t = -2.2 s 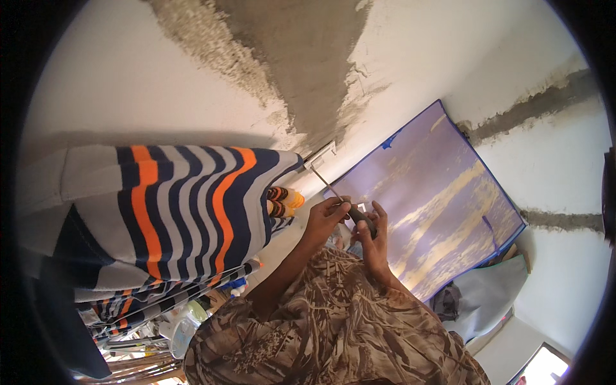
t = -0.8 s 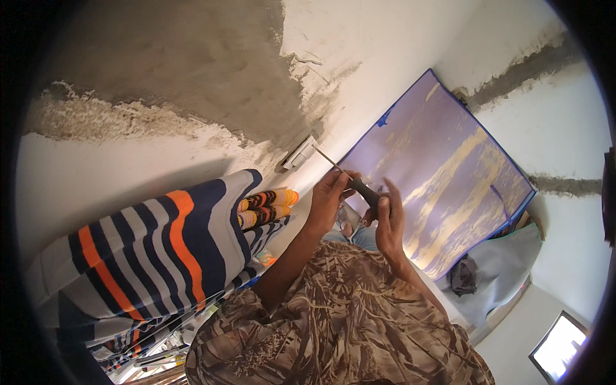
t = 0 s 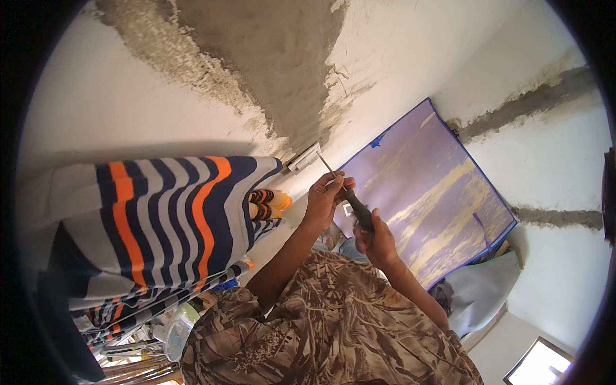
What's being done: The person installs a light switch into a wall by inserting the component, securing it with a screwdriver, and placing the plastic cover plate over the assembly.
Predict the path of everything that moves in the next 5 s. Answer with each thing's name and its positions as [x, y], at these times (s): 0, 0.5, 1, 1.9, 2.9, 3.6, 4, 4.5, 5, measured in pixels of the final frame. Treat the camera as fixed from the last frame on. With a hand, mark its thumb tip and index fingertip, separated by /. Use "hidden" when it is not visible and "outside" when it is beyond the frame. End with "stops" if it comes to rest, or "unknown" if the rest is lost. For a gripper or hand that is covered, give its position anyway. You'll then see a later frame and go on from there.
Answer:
black-handled screwdriver: [350, 196] [349, 190] [349, 188] [348, 192] [348, 192] [348, 187] [344, 188] stops
left hand: [340, 178]/[343, 174] [334, 169]/[339, 167] [330, 162]/[333, 161] [345, 183]/[347, 175] [340, 177]/[345, 173] [337, 177]/[347, 175] [331, 172]/[339, 169] [332, 169]/[339, 165] [328, 166]/[335, 165]
right hand: [372, 214]/[355, 215] [382, 200]/[366, 192] [374, 201]/[365, 189] [366, 199]/[359, 189] [357, 216]/[364, 195] [358, 208]/[361, 193] [365, 199]/[353, 200] [366, 201]/[350, 200] [369, 195]/[354, 188]

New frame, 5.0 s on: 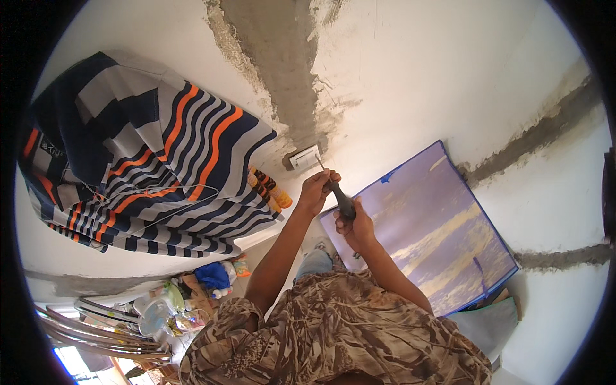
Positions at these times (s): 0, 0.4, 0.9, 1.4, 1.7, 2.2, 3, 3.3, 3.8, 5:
left hand: [326, 171]/[333, 174] [327, 170]/[334, 173] [324, 169]/[330, 173] [295, 155]/[306, 160] [296, 155]/[307, 159] [300, 153]/[309, 159] [301, 156]/[309, 161] [298, 160]/[308, 165] stops
right hand: [356, 199]/[345, 194] [344, 207]/[348, 193] [346, 208]/[342, 199] [340, 213]/[347, 193] [341, 210]/[343, 196] [356, 199]/[348, 195] [348, 200]/[349, 195] [348, 202]/[350, 194] [349, 205]/[352, 196] [360, 201]/[351, 197]

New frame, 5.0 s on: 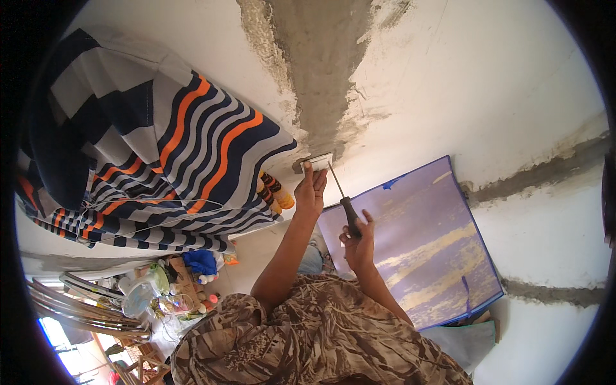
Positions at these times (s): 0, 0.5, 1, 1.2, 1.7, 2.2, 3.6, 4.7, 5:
black-handled screwdriver: [346, 201] [349, 200] [348, 199] [347, 198] [333, 214] [328, 212] [333, 215] stops
left hand: [307, 164]/[316, 168] [311, 162]/[323, 171] [310, 162]/[322, 169] [309, 163]/[317, 167] [297, 168]/[318, 172] [305, 174]/[316, 174] [334, 207]/[338, 206] [332, 204]/[338, 200] [335, 208]/[339, 197]
right hand: [367, 216]/[357, 210] [363, 217]/[362, 207] [370, 214]/[359, 209] [364, 215]/[356, 209] [340, 233]/[345, 222] [329, 229]/[338, 220] [341, 232]/[340, 232] [346, 234]/[333, 228] [342, 226]/[341, 218]

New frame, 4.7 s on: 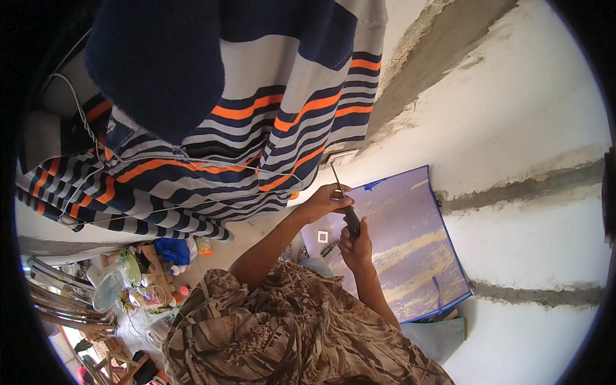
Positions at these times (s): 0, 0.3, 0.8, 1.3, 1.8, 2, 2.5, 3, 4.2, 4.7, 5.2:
black-handled screwdriver: [346, 206] [346, 205] [345, 207] [347, 208] [347, 204] [348, 205] [346, 204] [341, 204] [341, 199] [335, 200] [334, 199]
left hand: [352, 197]/[352, 194] [352, 201]/[351, 191] [349, 203]/[351, 190] [346, 203]/[349, 188] [348, 201]/[351, 187] [348, 202]/[351, 188] [349, 198]/[350, 186] [346, 196]/[345, 183] [338, 179]/[342, 183] [335, 176]/[337, 179] [333, 173]/[336, 177]
right hand: [360, 226]/[348, 220] [354, 219]/[350, 212] [362, 221]/[348, 216] [362, 216]/[357, 210] [353, 222]/[361, 207] [364, 218]/[349, 214] [365, 217]/[349, 210] [357, 219]/[346, 211] [349, 219]/[349, 209] [346, 221]/[336, 210] [348, 219]/[338, 209]

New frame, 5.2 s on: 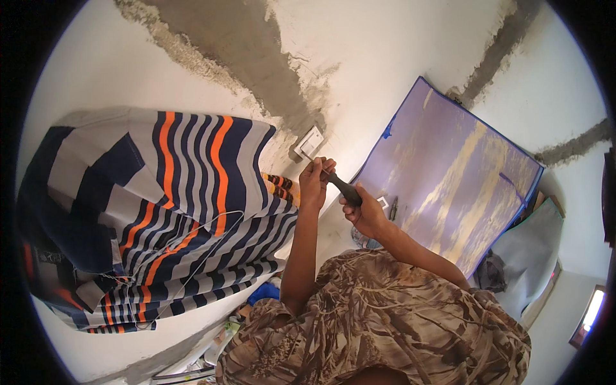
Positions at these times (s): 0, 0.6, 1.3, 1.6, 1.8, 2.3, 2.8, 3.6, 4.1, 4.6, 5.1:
black-handled screwdriver: [334, 179] [333, 179] [344, 165] [346, 163] [347, 161] [348, 161] [346, 159] [345, 161] stops
left hand: [317, 158]/[324, 159] [312, 160]/[321, 159] [327, 149]/[331, 147] [327, 148]/[332, 146] [327, 147]/[332, 145] [329, 149]/[333, 146] [324, 149]/[330, 144] [324, 147]/[329, 144] [322, 147]/[327, 144] stops
right hand: [356, 187]/[345, 184] [343, 193]/[347, 175] [358, 181]/[358, 167] [360, 177]/[361, 163] [361, 175]/[360, 162] [364, 174]/[363, 161] [365, 177]/[360, 155] [367, 166]/[356, 165] [367, 170]/[350, 173] [372, 162]/[359, 156] [358, 171]/[356, 157]

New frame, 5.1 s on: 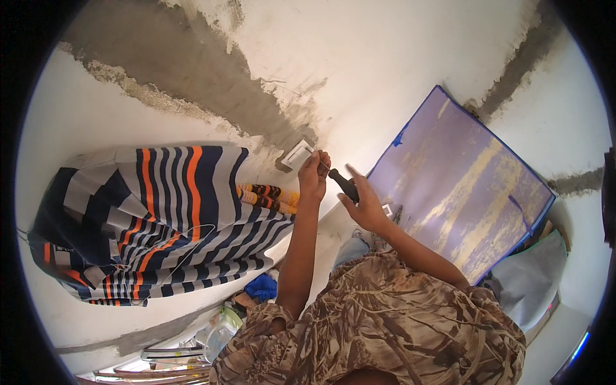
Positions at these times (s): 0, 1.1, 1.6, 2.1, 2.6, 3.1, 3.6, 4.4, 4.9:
black-handled screwdriver: [334, 174] [340, 170] [338, 170] [339, 168] [338, 170] [337, 171] [337, 167] [337, 166] [329, 189]
left hand: [315, 153]/[320, 152] [322, 150]/[327, 150] [320, 149]/[325, 150] [319, 150]/[325, 150] [319, 150]/[323, 153] [319, 153]/[327, 150] [320, 151]/[326, 152] [320, 152]/[325, 150] [312, 174]/[313, 168]
right hand: [346, 186]/[348, 171] [361, 176]/[348, 175] [348, 186]/[343, 176] [356, 172]/[345, 170] [354, 175]/[345, 174] [347, 182]/[345, 172] [348, 181]/[348, 166] [348, 176]/[345, 168] [341, 207]/[340, 191]

